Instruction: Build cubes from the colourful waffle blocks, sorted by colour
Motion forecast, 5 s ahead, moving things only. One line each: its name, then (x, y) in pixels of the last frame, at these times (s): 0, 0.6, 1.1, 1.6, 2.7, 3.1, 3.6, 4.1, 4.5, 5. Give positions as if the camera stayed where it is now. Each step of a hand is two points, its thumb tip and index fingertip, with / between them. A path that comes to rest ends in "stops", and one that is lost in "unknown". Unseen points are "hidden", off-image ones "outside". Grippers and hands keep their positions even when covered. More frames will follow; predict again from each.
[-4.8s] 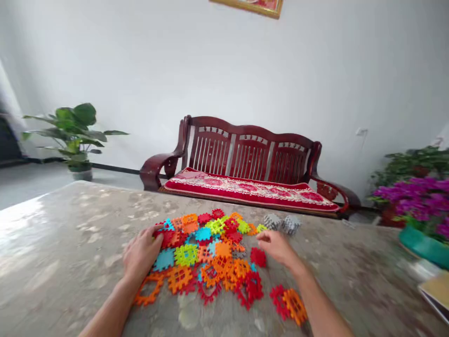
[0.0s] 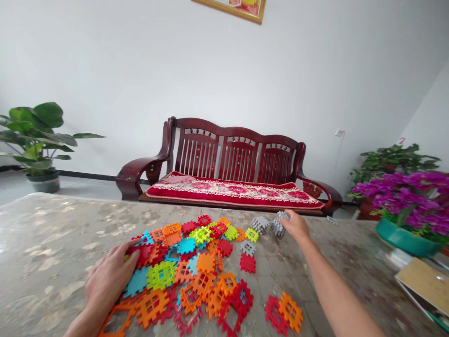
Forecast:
grey waffle block: (248, 248) (248, 248) (248, 247) (258, 227) hidden hidden hidden hidden hidden hidden
left hand: (136, 248)/(138, 241) (138, 247)/(138, 240) (138, 247)/(140, 239) (138, 247)/(139, 240) (137, 249)/(141, 241) (140, 249)/(143, 241) (187, 260)/(195, 248) (169, 259)/(173, 257) (176, 253)/(181, 250) (182, 252)/(189, 255)
right hand: (281, 219)/(284, 211) (260, 248)/(255, 237) (248, 254)/(248, 244) (256, 236)/(259, 223) (262, 252)/(257, 248) (247, 241)/(241, 241) (256, 249)/(254, 248) stops

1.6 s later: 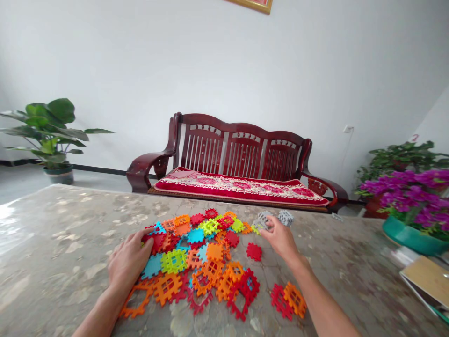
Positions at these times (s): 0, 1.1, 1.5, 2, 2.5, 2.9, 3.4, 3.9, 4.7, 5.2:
left hand: (151, 236)/(152, 230) (150, 238)/(154, 230) (153, 238)/(156, 231) (197, 249)/(204, 239) (180, 248)/(183, 246) (187, 242)/(191, 240) (191, 242)/(198, 245) (194, 243)/(195, 247) (195, 248)/(193, 237) (194, 237)/(195, 237)
right hand: (262, 230)/(264, 217) (267, 245)/(263, 241) (253, 234)/(247, 234) (262, 241)/(259, 241) (261, 243)/(258, 242) stops

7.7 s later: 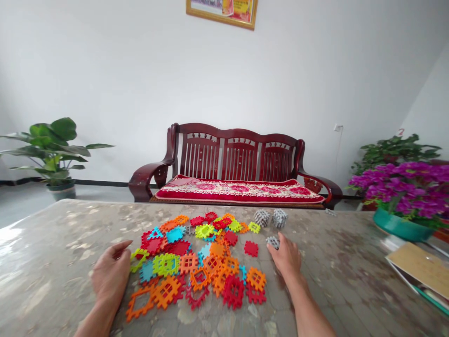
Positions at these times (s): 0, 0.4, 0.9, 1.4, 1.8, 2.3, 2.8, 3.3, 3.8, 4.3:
grey waffle block: (272, 242) (277, 235) (281, 212) (281, 212) hidden hidden hidden hidden hidden hidden
grey waffle block: (189, 230) (189, 230) (189, 230) (189, 230) (189, 230) (189, 230) (188, 231) (250, 227) (262, 236) (262, 238)
left hand: (129, 248)/(129, 242) (128, 248)/(129, 242) (129, 246)/(130, 243) (128, 247)/(130, 244) (131, 249)/(134, 243) (134, 249)/(138, 242) (136, 249)/(141, 243) stops
right hand: (271, 243)/(278, 234) (274, 234)/(282, 227) (280, 212)/(288, 203) (280, 210)/(285, 202) (223, 235)/(219, 235) (201, 236)/(198, 232) (191, 234)/(191, 234) (254, 235)/(251, 235) (261, 240)/(266, 230) (262, 242)/(264, 229)

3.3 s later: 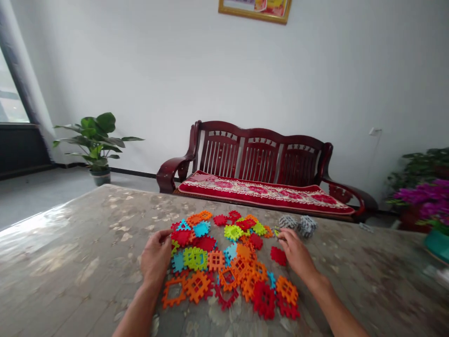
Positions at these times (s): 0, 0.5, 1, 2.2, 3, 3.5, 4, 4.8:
grey waffle block: (278, 232) (289, 243) (288, 245) hidden hidden hidden hidden hidden
light blue waffle block: (201, 228) (201, 228) (201, 228) (201, 228) (201, 228) (203, 226) (204, 227) (262, 246)
left hand: (169, 236)/(172, 232) (170, 236)/(171, 232) (170, 235)/(171, 232) (169, 235)/(171, 231) (182, 242)/(181, 232) stops
right hand: (282, 241)/(278, 240) (288, 247)/(292, 236) (288, 249)/(290, 235) (280, 219)/(277, 214) (202, 247)/(198, 244) (201, 230)/(206, 226) (199, 237)/(202, 226) (267, 240)/(260, 231)

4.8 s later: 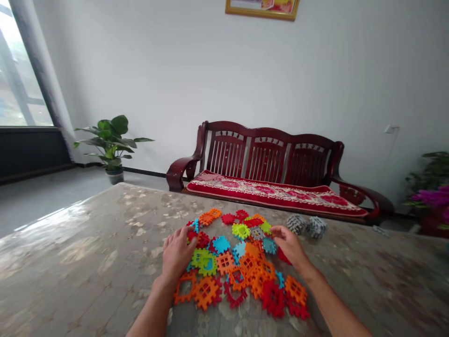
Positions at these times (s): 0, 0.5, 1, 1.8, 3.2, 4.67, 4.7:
grey waffle block: (257, 233) (257, 233) (262, 227) (302, 252) (302, 217) hidden hidden
left hand: (193, 237)/(193, 230) (192, 236)/(192, 230) (192, 236)/(192, 230) (192, 235)/(190, 230) (192, 235)/(190, 230) (193, 225)/(192, 219) (194, 224)/(191, 218)
right hand: (275, 240)/(268, 231) (267, 235)/(261, 232) (264, 229)/(260, 227) (302, 256)/(302, 239) (299, 218)/(306, 208) (297, 248)/(292, 246) (297, 248)/(292, 245)

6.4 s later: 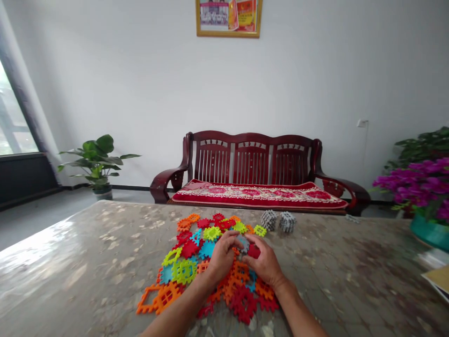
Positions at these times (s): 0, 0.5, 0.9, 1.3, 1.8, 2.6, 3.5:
grey waffle block: (242, 244) (257, 232) (292, 225) (290, 214) hidden hidden hidden
left hand: (229, 254)/(242, 250) (206, 235)/(214, 225) (161, 238)/(164, 231) (170, 239)/(173, 234) (168, 239)/(172, 233) (168, 252)/(177, 244) (173, 248)/(178, 242)
right hand: (241, 256)/(245, 236) (257, 242)/(259, 231) (289, 223)/(296, 220) (286, 214)/(293, 209) (266, 237)/(263, 233) (266, 248)/(260, 251) (265, 248)/(259, 252)

